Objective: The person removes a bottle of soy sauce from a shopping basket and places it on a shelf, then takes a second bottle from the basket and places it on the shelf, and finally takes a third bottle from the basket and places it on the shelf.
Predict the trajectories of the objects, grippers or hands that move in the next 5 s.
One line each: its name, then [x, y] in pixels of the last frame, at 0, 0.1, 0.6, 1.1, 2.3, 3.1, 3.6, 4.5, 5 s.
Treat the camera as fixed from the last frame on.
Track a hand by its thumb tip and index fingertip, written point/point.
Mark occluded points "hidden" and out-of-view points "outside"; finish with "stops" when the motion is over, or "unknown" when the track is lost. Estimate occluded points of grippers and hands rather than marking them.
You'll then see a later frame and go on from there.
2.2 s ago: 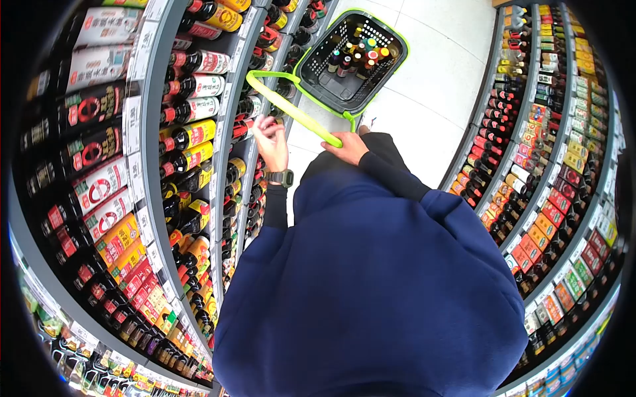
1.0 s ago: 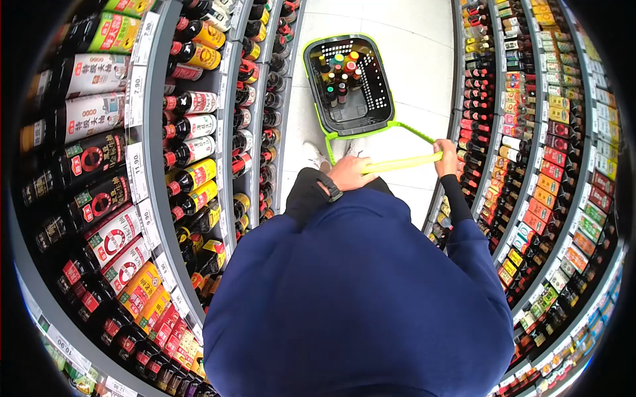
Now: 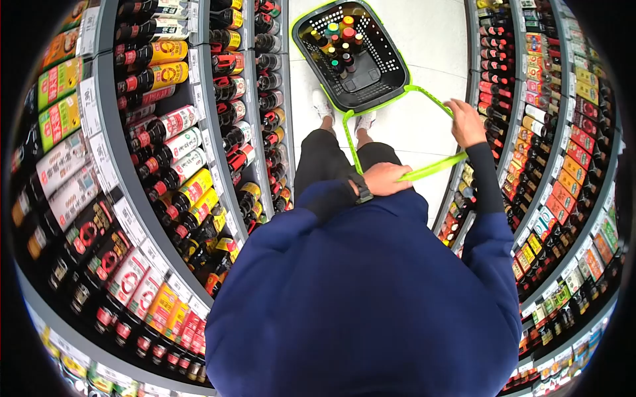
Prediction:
soy sauce bottle with red and white label: [349, 64] [349, 64] [349, 64] [352, 60] [365, 88] [348, 104] [353, 147] [288, 128] [298, 138]
left hand: [410, 186]/[408, 177] [405, 192]/[405, 181] [381, 129]/[386, 129] [357, 93]/[357, 90] [373, 111]/[375, 107] [339, 137]/[345, 103] [344, 177]/[342, 150] [283, 170]/[280, 146] [226, 163]/[241, 163]
right hand: [456, 117]/[447, 104] [428, 103]/[418, 91] [368, 75]/[368, 74] [346, 57]/[346, 54] [367, 96]/[370, 95] [376, 148]/[378, 145] [374, 172]/[381, 160] [314, 153]/[296, 169] [322, 149]/[309, 161]

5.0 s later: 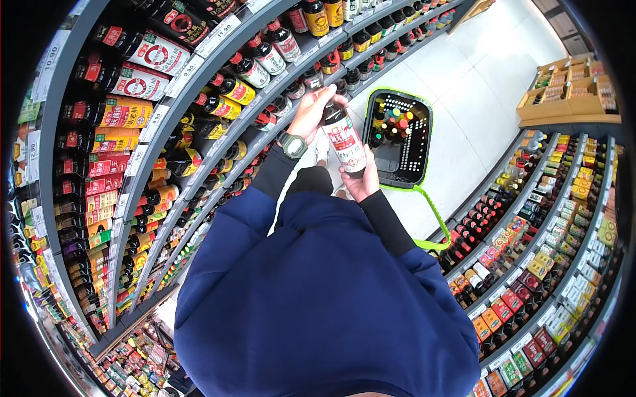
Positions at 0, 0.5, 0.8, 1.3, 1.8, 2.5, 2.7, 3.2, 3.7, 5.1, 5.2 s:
soy sauce bottle with red and white label: [342, 136] [334, 134] [334, 110] [320, 38] [314, 29] [307, 25] [308, 22] [307, 27] [306, 29] [299, 28] [299, 28]
left hand: [332, 88]/[335, 99] [323, 108]/[325, 121] [330, 91]/[329, 100] [323, 19]/[318, 27] [319, 9]/[313, 14] [305, 4]/[298, 11] [313, 1]/[304, 7] outside/[298, 4] [303, 1]/[291, 1] [318, 67]/[295, 52] [326, 97]/[316, 85]
right hand: [367, 146]/[349, 147] [366, 132]/[351, 136] [359, 117]/[345, 119] [334, 67]/[320, 63] [330, 111]/[317, 108] [309, 37]/[322, 23] [306, 34]/[321, 22] [320, 40]/[321, 31] [322, 48]/[316, 34] [414, 197]/[414, 198] [409, 216]/[411, 216]

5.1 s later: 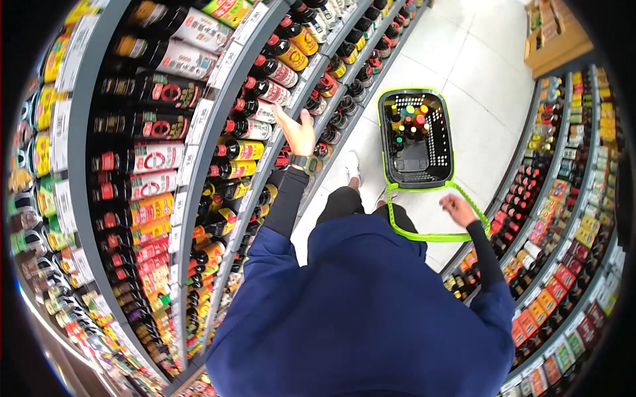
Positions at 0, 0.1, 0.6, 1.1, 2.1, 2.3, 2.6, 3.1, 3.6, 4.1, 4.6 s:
black shopping basket with green handle: [416, 138] [416, 138] [415, 138] [406, 137] [394, 147] [391, 155] [385, 165] [373, 171] [365, 176] [348, 190] [341, 197]
left hand: [305, 112]/[277, 104] [324, 135]/[312, 126] [394, 202]/[386, 211] [365, 196]/[364, 202] [315, 250]/[323, 246] [314, 248]/[320, 242] [307, 243]/[314, 236] [275, 230]/[282, 223] [261, 230]/[268, 225] [251, 244]/[258, 239] [265, 267]/[261, 258]
right hand: [441, 204]/[442, 205] [439, 227]/[441, 225] [443, 235]/[450, 231] [397, 239]/[407, 236] [344, 255]/[359, 255] [338, 257]/[353, 256] [321, 257]/[332, 256] [301, 268]/[309, 264] [287, 273]/[299, 275] [274, 282]/[286, 287] [274, 289]/[282, 284]

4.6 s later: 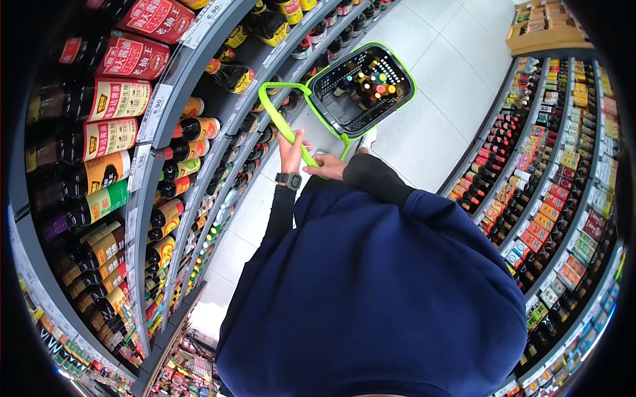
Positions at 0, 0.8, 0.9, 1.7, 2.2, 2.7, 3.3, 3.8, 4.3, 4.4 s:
black shopping basket with green handle: [360, 90] [370, 84] [371, 82] [366, 85] stops
wide soy sauce bottle with yellow label: hidden [377, 94] [377, 94] [377, 94] [376, 97] [377, 100] [392, 93] [397, 93] [370, 100] [367, 100]
left hand: [301, 130]/[288, 124] [290, 115]/[271, 113] [294, 111]/[274, 108] [391, 88]/[386, 86] [376, 113]/[373, 110] [380, 114]/[377, 109] [376, 112]/[372, 104] [367, 92]/[351, 88] [347, 88]/[344, 74] [339, 89]/[337, 76]
right hand: [305, 170]/[311, 169] [369, 123]/[364, 124] [376, 117]/[372, 119] [392, 96]/[393, 99] [374, 94]/[377, 97] [379, 95]/[379, 101] [407, 105]/[410, 109] [421, 125]/[422, 123] [426, 127]/[425, 119] [424, 120]/[420, 112]

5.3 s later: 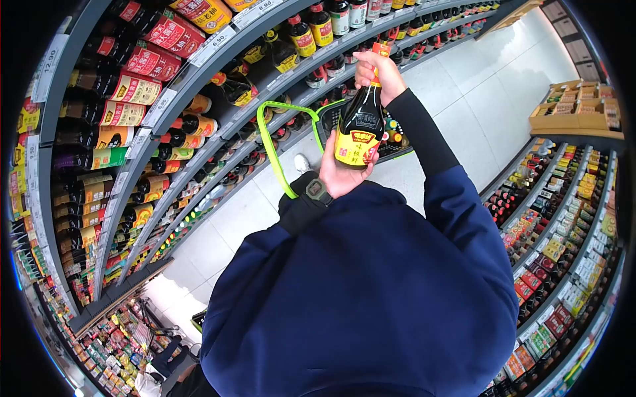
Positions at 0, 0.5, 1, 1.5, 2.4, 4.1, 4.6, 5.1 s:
wide soy sauce bottle with yellow label: [361, 126] [340, 122] [321, 124] [299, 131] [235, 127] hidden hidden hidden
left hand: [335, 131]/[371, 137] [312, 137]/[347, 135] [302, 142]/[332, 134] [264, 151]/[293, 140] [198, 133]/[215, 113] [223, 120]/[211, 118] [225, 120]/[213, 117] [227, 124]/[214, 122]
right hand: [356, 54]/[373, 67] [314, 59]/[333, 67] [274, 74]/[289, 75] [245, 83]/[264, 87] [205, 165]/[210, 156] unknown

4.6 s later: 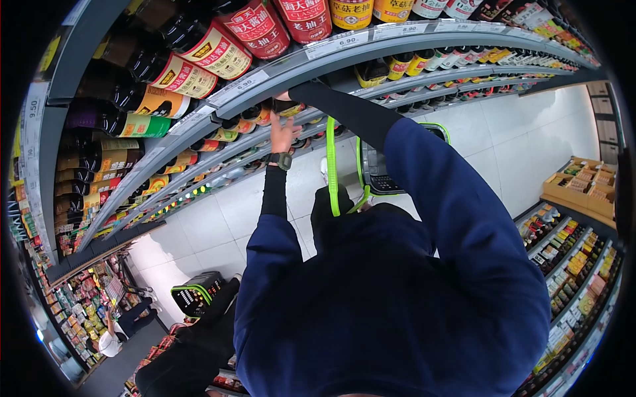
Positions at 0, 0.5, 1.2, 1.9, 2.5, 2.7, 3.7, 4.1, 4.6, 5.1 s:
black shopping basket with green handle: [397, 161] [397, 161] [411, 159] [412, 162] [423, 172] [427, 176] [421, 171] stops
dark bottle with green cap and green label: hidden hidden [406, 157] [406, 157] [406, 157] [406, 157] [406, 157] [406, 157] [414, 162] [411, 170]
left hand: [292, 117]/[276, 107] [292, 122]/[275, 113] [342, 154]/[339, 158] [339, 177]/[338, 180] [361, 211]/[359, 205] [378, 228]/[374, 218] [410, 169]/[409, 170] [416, 166]/[414, 168] [423, 161]/[421, 164] [417, 166]/[414, 169]

